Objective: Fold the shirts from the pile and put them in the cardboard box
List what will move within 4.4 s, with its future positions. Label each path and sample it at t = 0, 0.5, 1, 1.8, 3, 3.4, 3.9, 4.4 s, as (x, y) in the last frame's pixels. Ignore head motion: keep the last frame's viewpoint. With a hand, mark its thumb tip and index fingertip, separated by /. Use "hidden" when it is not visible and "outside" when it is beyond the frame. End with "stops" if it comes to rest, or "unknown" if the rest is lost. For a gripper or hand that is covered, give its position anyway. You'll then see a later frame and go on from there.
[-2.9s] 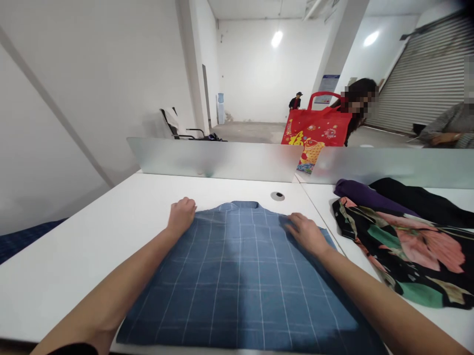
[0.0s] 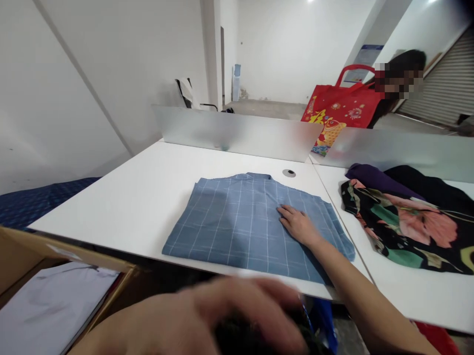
blue checked shirt: (253, 220) (268, 227) (279, 223) (225, 211) (235, 218) (239, 224) (246, 245) (195, 266)
left hand: (229, 317)/(247, 297) (222, 219)/(223, 206) (273, 214)/(267, 199) (205, 199)/(210, 209) (204, 216)/(194, 205) (206, 216)/(194, 204) (168, 262)/(162, 271) (199, 271)/(200, 256)
right hand: (283, 217)/(277, 208) (345, 243)/(353, 242) (347, 229)/(345, 229) (210, 215)/(206, 207) (264, 255)/(253, 231) (268, 265)/(254, 257) (279, 210)/(281, 214) (252, 199)/(254, 192)

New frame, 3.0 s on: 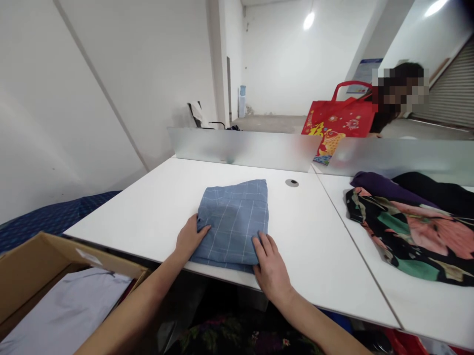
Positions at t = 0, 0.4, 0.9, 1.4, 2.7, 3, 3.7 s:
blue checked shirt: (233, 221) (236, 226) (237, 240) (195, 253) (33, 327) (18, 323) (14, 321)
left hand: (208, 223)/(199, 214) (210, 224)/(200, 213) (174, 264)/(169, 275) (202, 272)/(204, 260) outside (49, 308)/(34, 297) (113, 290)/(103, 270)
right hand: (265, 261)/(253, 237) (269, 271)/(255, 264) (279, 217)/(282, 221) (253, 207)/(255, 200) unknown

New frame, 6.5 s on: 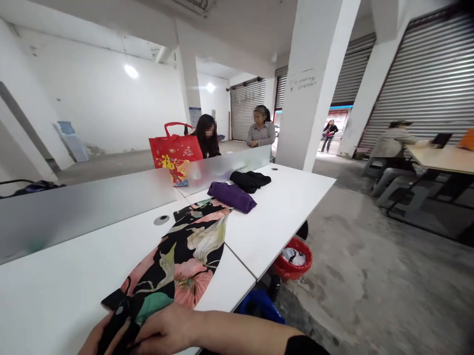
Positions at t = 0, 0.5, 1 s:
black floral shirt: (181, 258) (164, 272) (168, 265)
right hand: outside/(131, 351) (149, 325)/(148, 310) (172, 295)/(164, 293)

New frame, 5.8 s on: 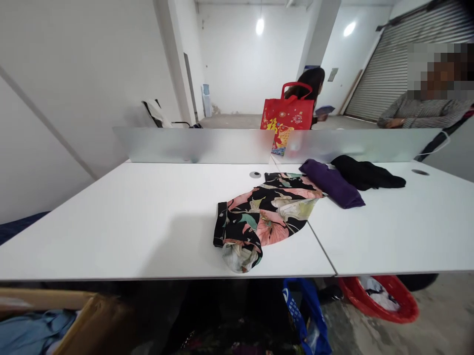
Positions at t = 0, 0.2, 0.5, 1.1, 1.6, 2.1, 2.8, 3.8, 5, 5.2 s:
black floral shirt: (267, 215) (267, 215) (267, 211) (278, 219) (301, 241) (259, 229) (267, 234) (259, 245) (261, 234) (258, 233)

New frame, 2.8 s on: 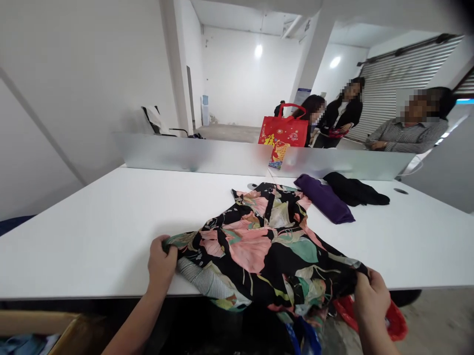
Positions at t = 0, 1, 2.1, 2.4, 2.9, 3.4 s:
black floral shirt: (263, 247) (254, 258) (257, 247) (254, 246) (256, 249) (252, 255)
right hand: (340, 261)/(340, 254) (344, 274)/(346, 261) (356, 228)/(352, 230) (357, 276)/(357, 274) (278, 313)/(276, 311) outside

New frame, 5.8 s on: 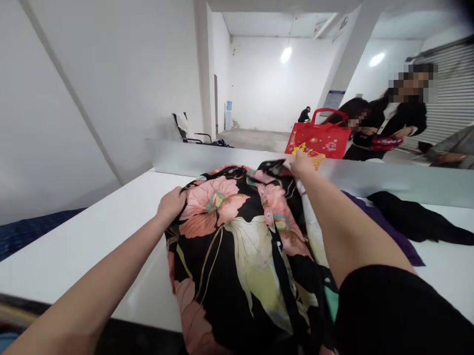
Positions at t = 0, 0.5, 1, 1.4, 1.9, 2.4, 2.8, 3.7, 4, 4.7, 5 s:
black floral shirt: (248, 251) (252, 260) (247, 259) (243, 258) (246, 261) (244, 272) (245, 273) (246, 258) (248, 261) (250, 257) (249, 255)
left hand: (186, 192)/(184, 197) (176, 236)/(164, 240) (163, 206)/(156, 211) (172, 253)/(160, 262) (200, 322)/(196, 328) unknown
right hand: (292, 161)/(294, 155) (322, 266)/(325, 263) (374, 239)/(370, 234) (322, 318)/(321, 307) (324, 332)/(312, 326) outside/(349, 349) (305, 339)/(297, 334) (297, 209)/(294, 207) (293, 207)/(299, 198) unknown

